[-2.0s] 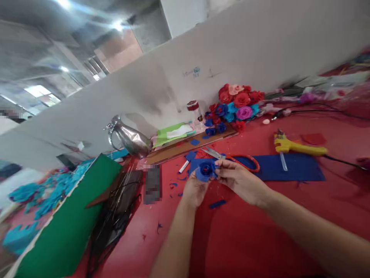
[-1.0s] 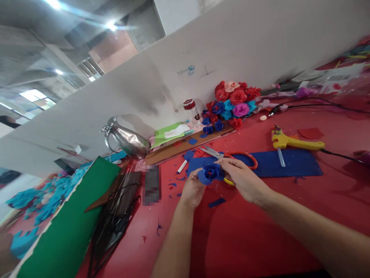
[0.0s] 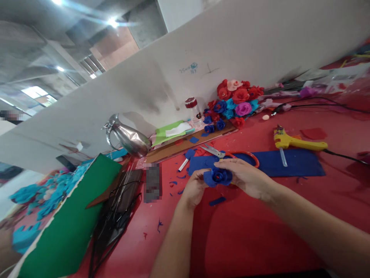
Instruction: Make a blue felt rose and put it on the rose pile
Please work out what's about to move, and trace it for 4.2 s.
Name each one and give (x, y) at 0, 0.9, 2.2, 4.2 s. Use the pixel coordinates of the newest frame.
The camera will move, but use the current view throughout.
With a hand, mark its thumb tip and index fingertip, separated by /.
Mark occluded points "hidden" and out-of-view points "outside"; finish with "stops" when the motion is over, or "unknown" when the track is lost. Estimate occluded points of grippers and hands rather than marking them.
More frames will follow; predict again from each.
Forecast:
blue felt rose: (219, 177) (209, 172) (219, 180) (211, 167)
left hand: (219, 183)/(211, 183) (209, 176)/(208, 177) (217, 180)/(212, 184) (211, 170)/(211, 171)

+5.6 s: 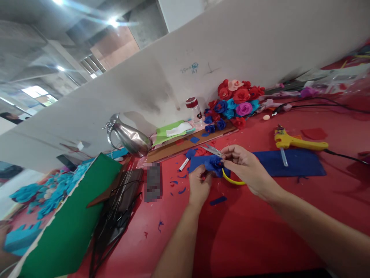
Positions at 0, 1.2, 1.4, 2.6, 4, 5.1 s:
blue felt rose: (214, 164) (210, 162) (210, 162) (207, 162) (212, 166) (211, 168)
left hand: (212, 174)/(214, 176) (204, 169)/(207, 168) (205, 168)/(206, 168) (207, 168)/(208, 167) (212, 171)/(212, 167) (215, 171)/(214, 169)
right hand: (221, 162)/(222, 154) (216, 164)/(221, 167) (216, 165)/(221, 166) (213, 169)/(218, 163) (219, 161)/(221, 166) (212, 174)/(213, 169)

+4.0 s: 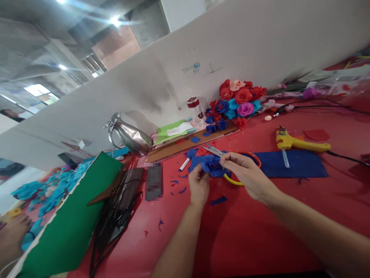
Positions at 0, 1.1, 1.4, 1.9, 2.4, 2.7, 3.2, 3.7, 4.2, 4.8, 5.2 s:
blue felt rose: (213, 166) (211, 168) (214, 167) (218, 159) (215, 163) (216, 163) (217, 161) (225, 153) (221, 156) (225, 153) (225, 150)
left hand: (212, 171)/(213, 167) (215, 171)/(215, 169) (214, 170)/(215, 171) (205, 164)/(208, 170) (206, 167)/(207, 171) (206, 166)/(207, 172) (207, 166)/(209, 173) (202, 168)/(206, 171) (158, 208)/(149, 198) (148, 210)/(145, 200) (129, 208)/(130, 205)
right hand: (220, 161)/(222, 166) (213, 174)/(214, 169) (212, 173)/(212, 169) (216, 165)/(219, 164) (216, 169)/(217, 167) (216, 169)/(216, 167) (215, 167)/(217, 165) (218, 164)/(222, 157) (217, 165)/(222, 163) (220, 164)/(224, 161) (221, 163)/(224, 160)

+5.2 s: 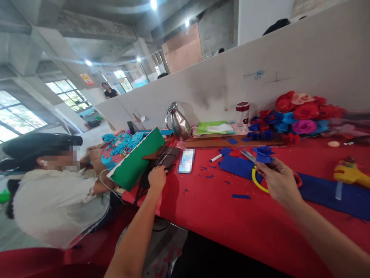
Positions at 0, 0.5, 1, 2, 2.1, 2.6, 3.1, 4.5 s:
blue felt rose: (264, 154) (263, 155) (266, 153) (263, 155) (263, 154) (263, 154) (243, 164) (237, 167)
left hand: (165, 170)/(166, 169) (157, 167)/(158, 168) (191, 154)/(189, 150) (185, 171)/(184, 166) (186, 172)/(185, 166) (178, 169)/(179, 166) (236, 167)/(238, 166) (236, 170)/(237, 173)
right hand: (255, 162)/(259, 163) (254, 162)/(260, 164) (257, 161)/(262, 162) (255, 162)/(261, 162) (255, 162)/(260, 162) (254, 162)/(259, 163) (241, 168)/(244, 170) (243, 174)/(238, 176)

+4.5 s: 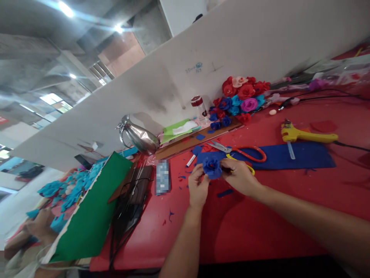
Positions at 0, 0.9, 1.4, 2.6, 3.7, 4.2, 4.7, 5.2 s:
blue felt rose: (212, 168) (204, 165) (209, 169) (217, 157) (221, 154) (218, 157) (212, 154) (206, 159)
right hand: (219, 171)/(216, 176) (214, 174)/(211, 175) (216, 167)/(217, 170) (215, 168)/(222, 169) (220, 164)/(226, 164) (218, 169)/(223, 169) (210, 163)/(215, 164) (206, 167)/(211, 171)

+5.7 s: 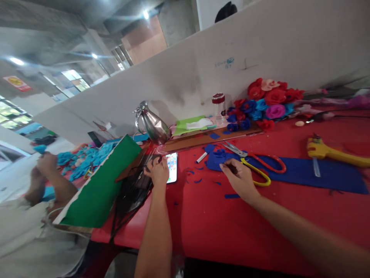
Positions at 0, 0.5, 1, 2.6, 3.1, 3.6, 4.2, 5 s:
blue felt rose: (220, 157) (220, 154) (219, 156) (218, 157) (218, 158) (219, 155) (223, 159) (205, 149)
right hand: (220, 164)/(222, 169) (221, 163)/(223, 168) (220, 165)/(223, 170) (221, 166)/(223, 171) (221, 167)/(223, 172) (223, 165)/(225, 170) (228, 163)/(228, 169) (224, 163)/(221, 164)

